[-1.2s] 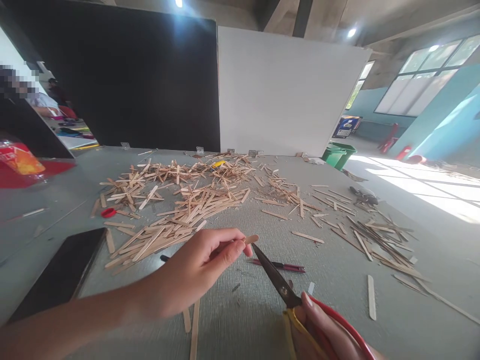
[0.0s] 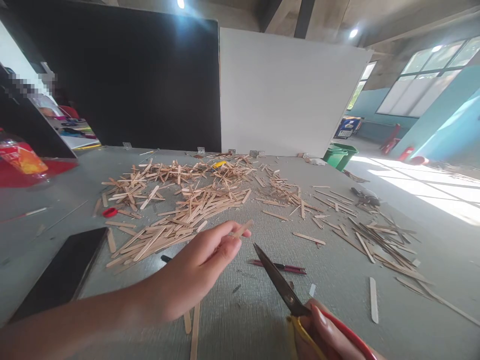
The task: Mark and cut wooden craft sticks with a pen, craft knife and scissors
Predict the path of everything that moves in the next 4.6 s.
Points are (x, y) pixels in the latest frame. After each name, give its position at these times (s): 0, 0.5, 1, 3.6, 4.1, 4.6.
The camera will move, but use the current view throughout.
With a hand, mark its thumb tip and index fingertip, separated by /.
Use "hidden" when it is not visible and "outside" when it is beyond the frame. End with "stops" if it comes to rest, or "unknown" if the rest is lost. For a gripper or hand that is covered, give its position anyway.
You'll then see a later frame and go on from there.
wooden craft stick: (239, 233) (248, 262) (246, 265) (253, 260) (258, 267) (232, 236)
red and yellow handled scissors: hidden hidden (309, 331) hidden (325, 278) hidden
left hand: (241, 238)/(247, 244) (250, 266)/(258, 246) (249, 269)/(257, 243) (252, 269)/(256, 243) (255, 274)/(261, 278) (241, 237)/(225, 242)

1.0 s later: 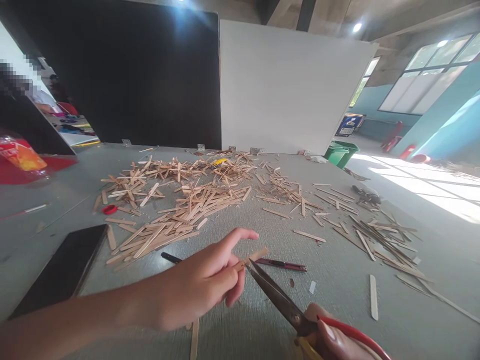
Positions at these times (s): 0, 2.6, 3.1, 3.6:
wooden craft stick: (246, 263) (253, 258) (258, 265) (232, 234)
red and yellow handled scissors: (309, 329) hidden (326, 276) hidden
left hand: (249, 267)/(257, 241) (252, 268)/(256, 241) (255, 273)/(261, 276) (241, 235)/(225, 241)

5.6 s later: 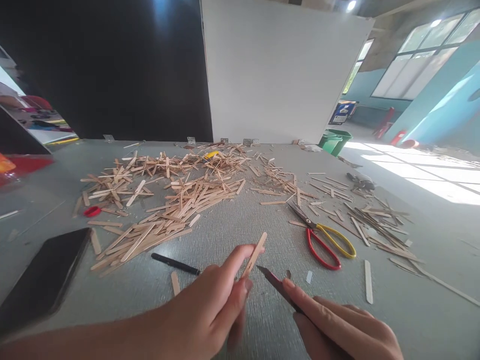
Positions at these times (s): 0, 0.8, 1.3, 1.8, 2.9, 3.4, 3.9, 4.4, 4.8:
wooden craft stick: (253, 259) (256, 261) (255, 261) (256, 261) (264, 265) (274, 290) (275, 287) (271, 288) (267, 284)
dark red craft knife: (285, 293) (285, 296) (283, 297) (280, 298) (304, 263) (303, 269) (301, 270) (295, 274) (293, 273)
left hand: (252, 289)/(254, 250) (255, 287)/(259, 255) (252, 290)/(256, 255) (257, 284)/(259, 255) (268, 275)/(272, 285) (271, 297)/(289, 295) (261, 293)/(282, 286) (253, 293)/(265, 299) (257, 284)/(266, 297)

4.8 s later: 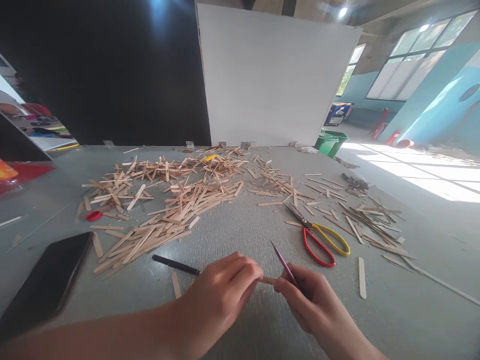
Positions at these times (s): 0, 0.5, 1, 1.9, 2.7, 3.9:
wooden craft stick: (263, 280) (262, 281) (266, 285) (260, 291) (266, 283) (266, 295)
dark red craft knife: (287, 268) (283, 274) (283, 278) (283, 281) (288, 270) (283, 280)
left hand: (253, 280)/(262, 291) (250, 273)/(267, 272) (249, 285)/(270, 277) (248, 285)/(263, 294) (256, 280)/(271, 285) (243, 291)/(253, 292)
right hand: (275, 275)/(285, 298) (272, 282)/(286, 306) (272, 285)/(285, 307) (275, 287)/(284, 309) (280, 277)/(283, 301) (275, 285)/(282, 310)

